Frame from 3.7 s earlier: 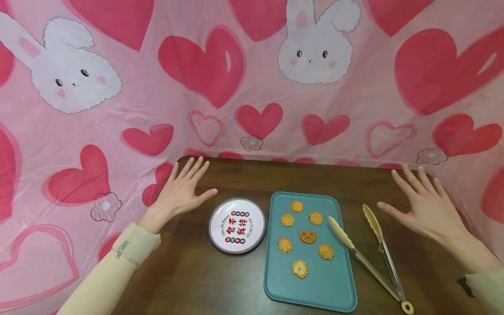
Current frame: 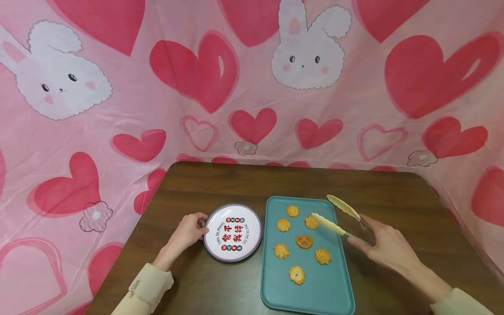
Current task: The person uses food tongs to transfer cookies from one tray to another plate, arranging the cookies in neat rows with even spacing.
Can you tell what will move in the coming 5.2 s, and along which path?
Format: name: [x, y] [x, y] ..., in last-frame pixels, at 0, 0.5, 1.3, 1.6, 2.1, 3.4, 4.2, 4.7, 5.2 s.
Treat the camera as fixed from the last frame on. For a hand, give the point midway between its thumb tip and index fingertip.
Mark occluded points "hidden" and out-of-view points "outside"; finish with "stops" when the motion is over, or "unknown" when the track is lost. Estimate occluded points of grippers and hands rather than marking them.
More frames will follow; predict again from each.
metal tongs with yellow tips: [358, 230] [349, 234] [345, 235] [343, 231] [324, 223] [270, 213] [254, 217] stops
round golden butter cookie: [312, 222] [312, 222] [311, 222] [309, 218] [290, 211] [242, 210] [228, 215] stops
right hand: [356, 229] [346, 234] [343, 236] [340, 232] [320, 224] [266, 216] [250, 219] stops

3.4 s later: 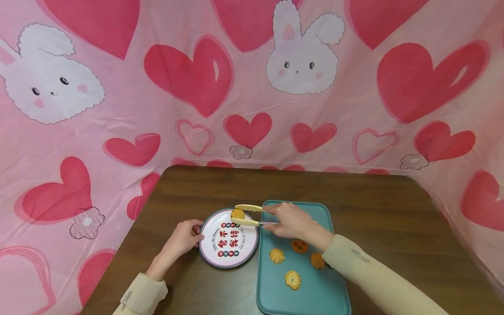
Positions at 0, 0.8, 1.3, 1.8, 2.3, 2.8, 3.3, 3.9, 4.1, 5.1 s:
metal tongs with yellow tips: [265, 217] [249, 221] [249, 221] [249, 222] [264, 216] [294, 221] [331, 238] [349, 260] [352, 266] [354, 271]
round golden butter cookie: [238, 214] [223, 220] stops
right hand: [262, 220] [246, 224] [246, 224] [246, 224] [261, 219] [292, 222] [332, 242] [352, 266] [354, 272] [359, 279]

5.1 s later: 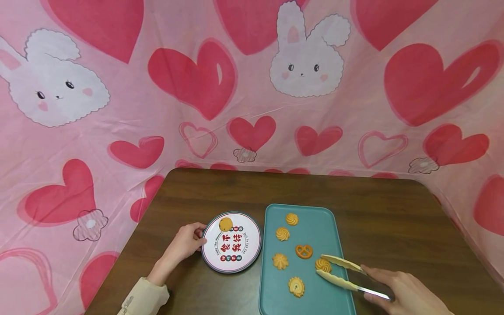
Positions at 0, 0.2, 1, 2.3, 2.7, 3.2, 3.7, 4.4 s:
metal tongs with yellow tips: [361, 279] [360, 279] [351, 259] [302, 227] [287, 223] [275, 224] [270, 224] [269, 224]
swirled butter cookie: [323, 266] [322, 266] [313, 249] [269, 223] [256, 221] [247, 224] [244, 224] [242, 224]
right hand: [365, 287] [365, 288] [353, 266] [301, 230] [286, 227] [274, 228] [268, 227] [266, 227]

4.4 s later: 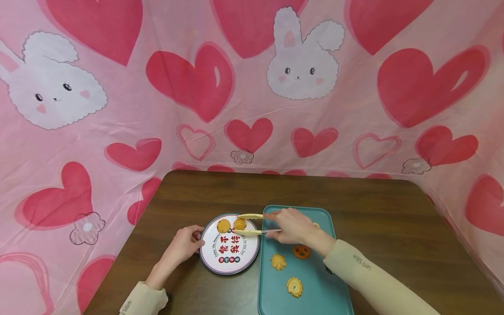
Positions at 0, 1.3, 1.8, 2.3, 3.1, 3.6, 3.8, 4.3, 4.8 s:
metal tongs with yellow tips: [267, 225] [285, 220] [302, 219] [316, 224] [339, 253] [340, 263] stops
right hand: [264, 228] [284, 222] [302, 221] [316, 226] [339, 255] [340, 265] stops

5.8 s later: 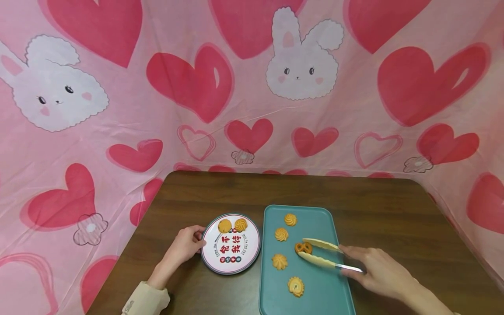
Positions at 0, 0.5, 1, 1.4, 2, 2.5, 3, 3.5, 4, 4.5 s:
metal tongs with yellow tips: [340, 258] [330, 249] [311, 239] [292, 236] [267, 233] [254, 233] [247, 234] stops
pretzel-shaped cookie: [303, 249] [294, 242] [276, 238] [259, 237] [237, 238] [225, 242] [218, 242] [216, 242] stops
right hand: [340, 263] [331, 254] [311, 244] [291, 239] [266, 236] [252, 237] [244, 237] [240, 238] stops

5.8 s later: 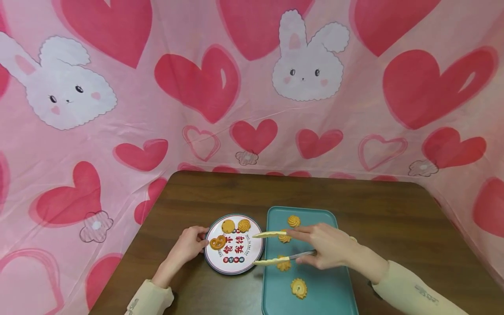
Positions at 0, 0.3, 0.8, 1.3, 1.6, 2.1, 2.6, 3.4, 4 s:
metal tongs with yellow tips: [292, 246] [310, 258] [333, 276] [338, 290] [339, 292] [339, 292] [338, 292] [333, 275] [312, 253]
ring-shaped ridged butter cookie: [299, 288] [299, 288] [299, 288] [299, 288] [299, 288] [299, 288] [299, 287] [294, 273] [276, 252]
right hand: [291, 249] [310, 260] [332, 282] [338, 293] [339, 299] [339, 298] [339, 298] [333, 282] [312, 258]

